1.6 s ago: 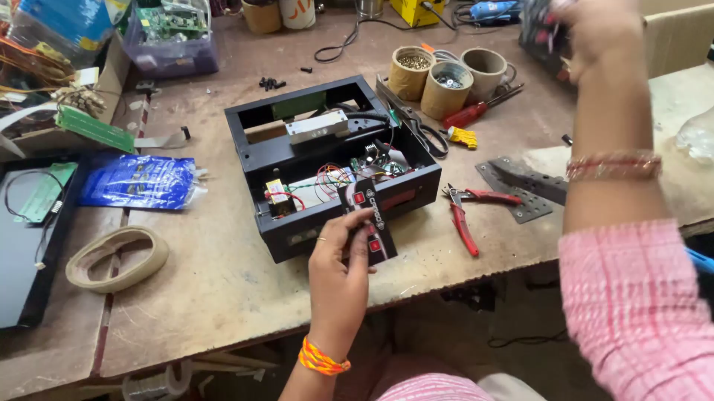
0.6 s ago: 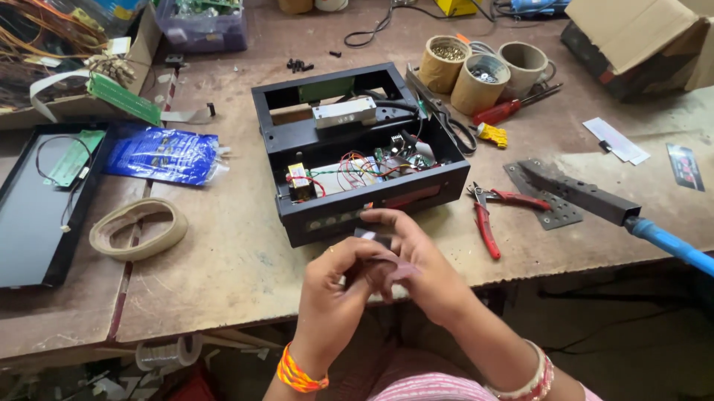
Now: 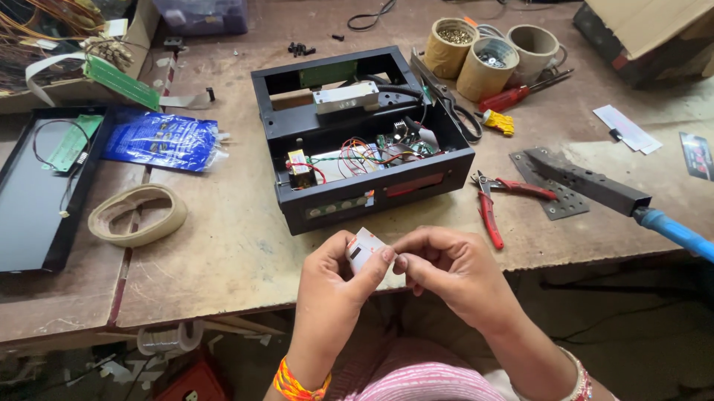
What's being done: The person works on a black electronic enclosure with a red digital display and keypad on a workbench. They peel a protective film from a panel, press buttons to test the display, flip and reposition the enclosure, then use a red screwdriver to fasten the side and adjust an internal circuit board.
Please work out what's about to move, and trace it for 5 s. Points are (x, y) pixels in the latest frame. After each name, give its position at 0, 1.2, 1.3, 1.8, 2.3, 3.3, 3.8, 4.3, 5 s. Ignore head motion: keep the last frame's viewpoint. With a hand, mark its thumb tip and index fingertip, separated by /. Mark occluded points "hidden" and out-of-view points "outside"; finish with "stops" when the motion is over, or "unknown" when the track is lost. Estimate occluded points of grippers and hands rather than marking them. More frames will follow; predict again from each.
keypad sticker panel: (368, 252) (387, 260) (393, 266) (393, 299) (396, 269) (386, 291) (408, 265) (361, 289) (381, 293)
white backing film strip: hidden hidden hidden hidden (311, 253) (306, 246) (266, 199) (143, 272) (143, 272)
left hand: (388, 254)/(377, 265) (399, 255)/(365, 226) (395, 256)/(381, 245) (385, 267)/(395, 267) (267, 256)/(280, 252) (339, 256)/(359, 250) (376, 384)/(326, 289) (339, 276)/(342, 267) (398, 294)/(387, 286)
right hand: (404, 261)/(392, 256) (417, 260)/(416, 259) (415, 261)/(418, 261) (407, 285)/(402, 256) (458, 279)/(449, 279) (428, 304)/(429, 311) (463, 273)/(461, 279) (398, 364)/(403, 354) (411, 290)/(409, 274)

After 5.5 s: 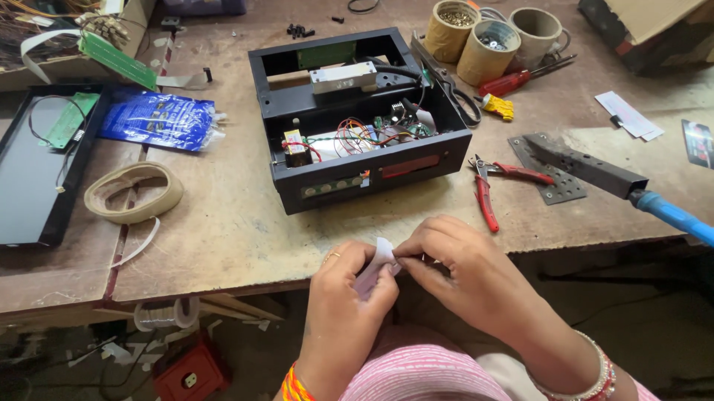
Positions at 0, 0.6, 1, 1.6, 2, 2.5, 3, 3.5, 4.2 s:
keypad sticker panel: (375, 268) (377, 265) (345, 260) (345, 249) (357, 210) (338, 195) (337, 192) stops
left hand: (388, 273)/(381, 266) (383, 274)/(367, 265) (350, 242)/(354, 243) (331, 234)/(332, 230) (262, 198)/(251, 164) (296, 201)/(295, 167) (302, 199)/(297, 168) stops
right hand: (409, 268)/(405, 256) (408, 262)/(414, 246) (422, 306)/(415, 299) (378, 290)/(374, 283) (405, 205)/(407, 194) (383, 187)/(386, 181) (379, 184)/(383, 181) (375, 180)/(380, 177) (376, 177)/(385, 175)

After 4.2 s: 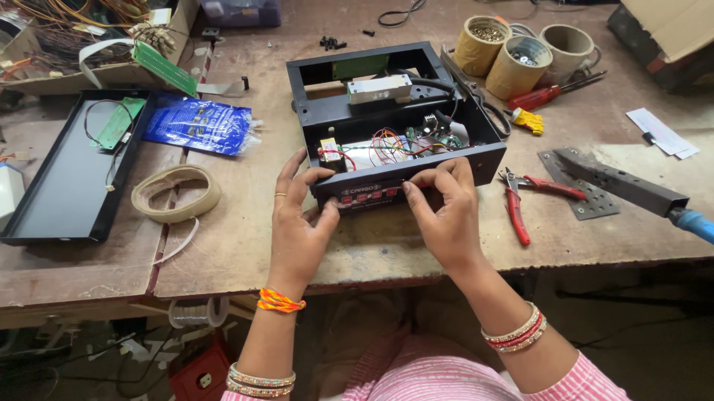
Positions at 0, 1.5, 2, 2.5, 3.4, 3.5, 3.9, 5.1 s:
left hand: (333, 204)/(331, 174) (343, 204)/(325, 177) (347, 197)/(324, 179) (364, 209)/(319, 176) (349, 207)/(320, 176) (347, 210)/(320, 178) (357, 205)/(320, 178) (339, 202)/(327, 179)
right hand: (407, 186)/(416, 184) (357, 194)/(384, 145) (389, 200)/(414, 142) (383, 208)/(407, 140) (392, 198)/(400, 142) (392, 197)/(400, 142) (395, 198)/(401, 144) (384, 192)/(400, 135)

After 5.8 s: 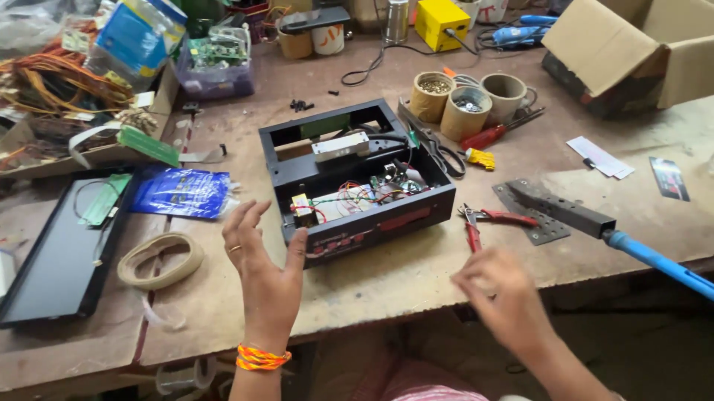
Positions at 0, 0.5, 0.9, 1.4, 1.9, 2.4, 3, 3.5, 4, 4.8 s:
left hand: (305, 232)/(265, 203) (323, 249)/(308, 222) (324, 243)/(307, 223) (322, 241)/(307, 222) (324, 242)/(305, 219) (335, 237)/(303, 220) (338, 237)/(303, 219) (337, 240)/(304, 219) (350, 237)/(300, 217) (351, 232)/(297, 214)
right hand: (459, 283)/(464, 277) (442, 183)/(428, 190) (433, 193)/(428, 189) (450, 184)/(433, 180) (445, 187)/(435, 181) (438, 192)/(435, 182) (442, 188)/(429, 189) (444, 188)/(435, 180) (437, 192)/(435, 179) (436, 192)/(430, 187)

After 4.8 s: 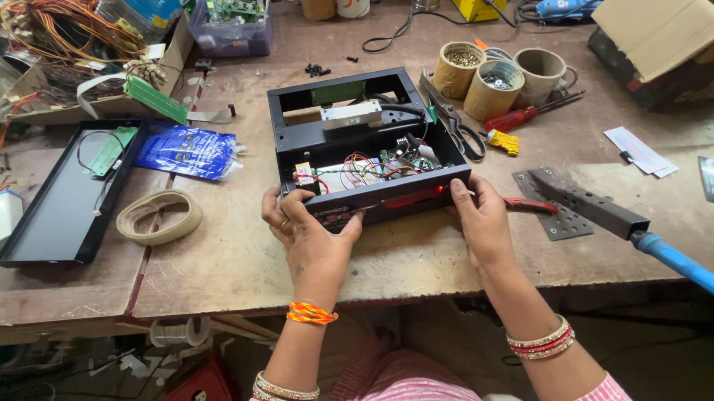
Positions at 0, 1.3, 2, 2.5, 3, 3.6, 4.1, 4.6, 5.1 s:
left hand: (360, 216)/(304, 192) (335, 228)/(313, 199) (334, 224)/(312, 199) (328, 232)/(310, 197) (320, 233)/(311, 202) (321, 231)/(313, 201) (319, 230)/(312, 201) (318, 224)/(311, 195) (315, 222)/(308, 194)
right hand: (456, 183)/(451, 176) (472, 181)/(462, 169) (473, 181)/(456, 181) (477, 180)/(478, 182) (489, 183)/(478, 170) (479, 183)/(474, 169) (475, 186)/(471, 171) (472, 195)/(470, 176) (468, 197)/(466, 177)

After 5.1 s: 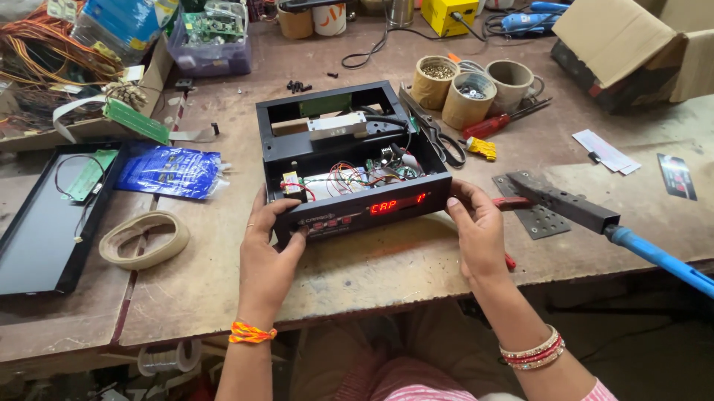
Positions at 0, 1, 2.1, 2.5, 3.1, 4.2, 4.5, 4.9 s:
left hand: (304, 231)/(295, 204) (317, 229)/(295, 203) (330, 223)/(289, 199) (330, 224)/(289, 199) (329, 226)/(288, 202) (318, 231)/(294, 203) stops

